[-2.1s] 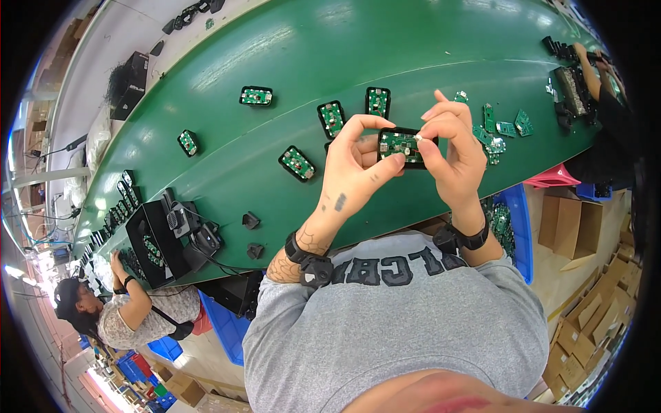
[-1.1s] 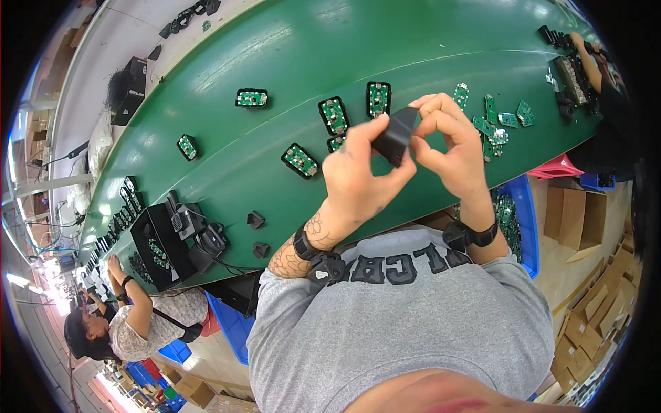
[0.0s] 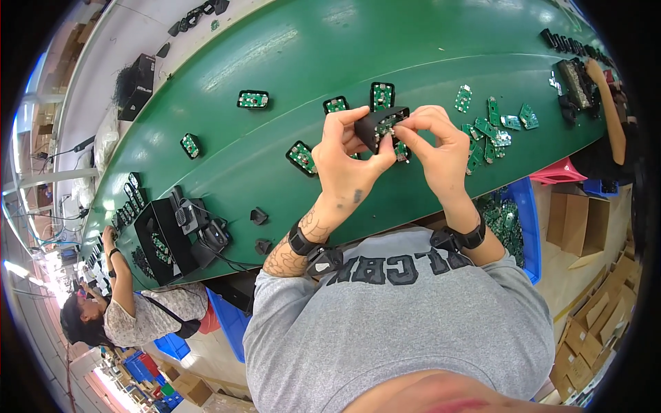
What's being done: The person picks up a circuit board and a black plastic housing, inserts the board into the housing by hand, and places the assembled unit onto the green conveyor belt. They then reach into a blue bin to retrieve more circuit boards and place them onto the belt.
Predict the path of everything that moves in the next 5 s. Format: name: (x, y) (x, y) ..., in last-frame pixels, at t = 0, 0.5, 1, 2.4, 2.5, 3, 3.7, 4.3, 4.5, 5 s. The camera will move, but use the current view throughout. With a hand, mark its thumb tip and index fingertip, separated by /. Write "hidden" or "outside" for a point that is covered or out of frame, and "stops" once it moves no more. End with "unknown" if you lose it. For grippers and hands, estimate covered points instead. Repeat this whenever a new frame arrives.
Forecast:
black housing with green circuit board: (383, 127) (294, 85) (282, 84) stops
black housing with green circuit board: (337, 109) (337, 109) (348, 114) (382, 127) (384, 127) (385, 127) (388, 130) (391, 145) (397, 149) (388, 118)
left hand: (389, 137)/(361, 107) (287, 80)/(276, 67) (357, 120)/(343, 103) (378, 134)/(373, 107) (380, 134)/(375, 108) (391, 143)/(378, 106) (391, 142)/(382, 108) (381, 143)/(391, 132) (388, 144)/(394, 136) (388, 132)/(374, 100)
right hand: (400, 135)/(399, 127) (401, 155)/(392, 138) (383, 140)/(376, 123) (417, 129)/(404, 122) (417, 131)/(404, 124) (414, 141)/(414, 138) (409, 141)/(417, 133) (418, 169)/(411, 157) (422, 158)/(414, 151) (408, 138)/(404, 125)

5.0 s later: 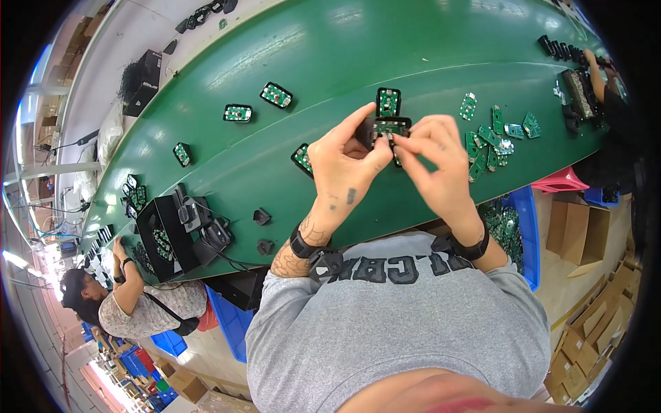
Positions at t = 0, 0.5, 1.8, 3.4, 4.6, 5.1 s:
black housing with green circuit board: (384, 129) (336, 78) (304, 87) stops
black housing with green circuit board: (388, 103) (388, 103) (397, 145) (403, 141) stops
left hand: (385, 141)/(373, 109) (335, 81)/(329, 66) (394, 157)/(389, 126) (407, 156)/(395, 120) (408, 152)/(398, 122) (406, 154)/(400, 123)
right hand: (405, 147)/(402, 134) (417, 145)/(405, 138) (420, 160)/(425, 159) (422, 152)/(426, 151) stops

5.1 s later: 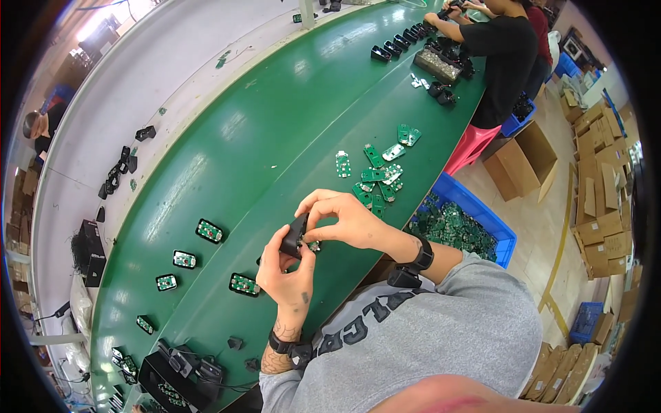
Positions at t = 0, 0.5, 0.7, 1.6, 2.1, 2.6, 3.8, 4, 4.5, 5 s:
black housing with green circuit board: (295, 235) (299, 234) (299, 239) (304, 243) (300, 238) (302, 236) (305, 239) (302, 238) (309, 228) (315, 234)
left hand: (304, 246)/(284, 227) (302, 243)/(287, 222) (303, 247)/(288, 225) (301, 246)/(298, 227) (303, 248)/(286, 223) (305, 246)/(285, 221) (311, 248)/(289, 225) (310, 245)/(289, 223) (310, 239)/(287, 214) (317, 246)/(298, 217)
right hand: (309, 240)/(311, 235) (311, 240)/(318, 232) (313, 244)/(321, 233) (331, 242)/(318, 250) (321, 243)/(314, 234) (321, 239)/(322, 234) (321, 240)/(316, 233) (318, 235)/(316, 230) (324, 232)/(316, 207) (327, 241)/(318, 213)

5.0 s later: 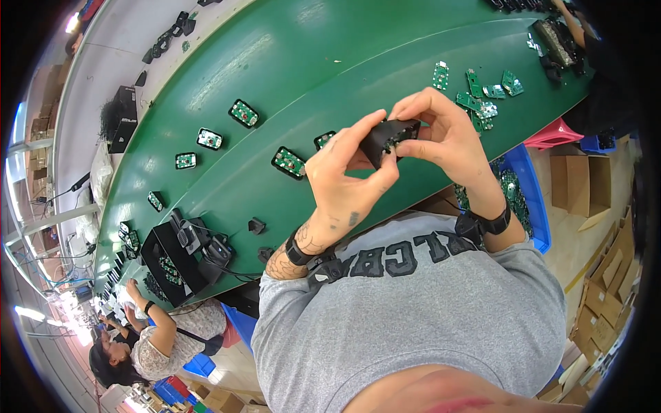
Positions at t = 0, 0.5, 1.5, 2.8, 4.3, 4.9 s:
black housing with green circuit board: (389, 139) (386, 130) (399, 130) (299, 71) (287, 78) (287, 78)
left hand: (387, 154)/(377, 111) (379, 135)/(372, 103) (392, 138)/(385, 103) (311, 77)/(287, 64) (387, 147)/(380, 113) (392, 144)/(382, 116)
right hand: (401, 153)/(401, 117) (420, 140)/(415, 133) (423, 139)/(421, 129) (387, 141)/(389, 100) (416, 140)/(420, 140) (414, 138)/(413, 129)

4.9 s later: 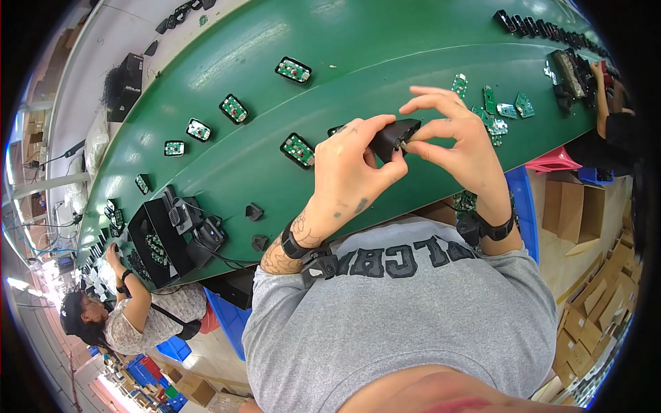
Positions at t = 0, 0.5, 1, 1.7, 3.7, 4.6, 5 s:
black housing with green circuit board: (395, 138) (401, 154) (409, 139) (403, 104) (307, 70) stops
black housing with green circuit board: (336, 132) hidden hidden hidden (408, 123) (394, 145) (389, 136)
left hand: (395, 155)/(389, 124) (390, 153)/(394, 148) (402, 151)/(398, 118) (399, 118)/(386, 92) (399, 142)/(389, 108) (393, 132)/(394, 129) (391, 134)/(387, 126)
right hand: (420, 151)/(419, 142) (424, 165)/(416, 153) (426, 138)/(430, 137) (415, 130)/(411, 111) (421, 139)/(425, 136) (418, 134)/(414, 122) (421, 120)/(418, 115)

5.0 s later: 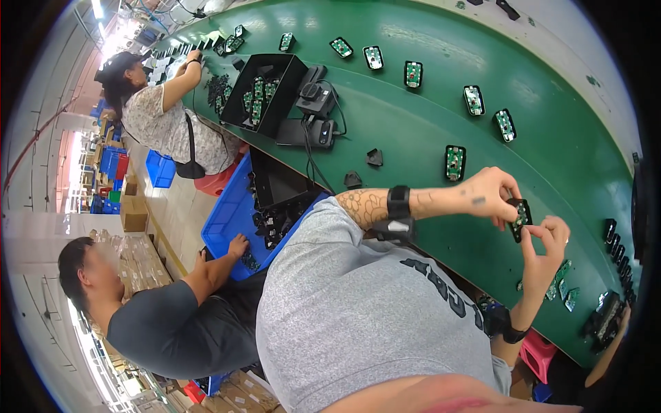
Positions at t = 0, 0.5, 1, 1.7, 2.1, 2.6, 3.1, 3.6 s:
black housing with green circuit board: (519, 219) (544, 210) (529, 133) stops
black housing with green circuit board: (454, 163) (454, 163) (454, 163) (499, 214) (518, 222) (527, 213) (531, 217) (528, 211)
left hand: (514, 220)/(513, 213) (539, 221)/(537, 202) (527, 125)/(526, 111) (497, 209)/(497, 204) (513, 216)/(515, 214) (516, 216)/(524, 196) (519, 226)/(535, 199) (521, 224)/(534, 198)
right hand: (531, 233)/(533, 228) (544, 231)/(549, 221) (519, 236)/(528, 218) (499, 226)/(507, 215) (530, 233)/(530, 220) (532, 235)/(526, 237) (530, 238)/(526, 245) (526, 232)/(524, 229)

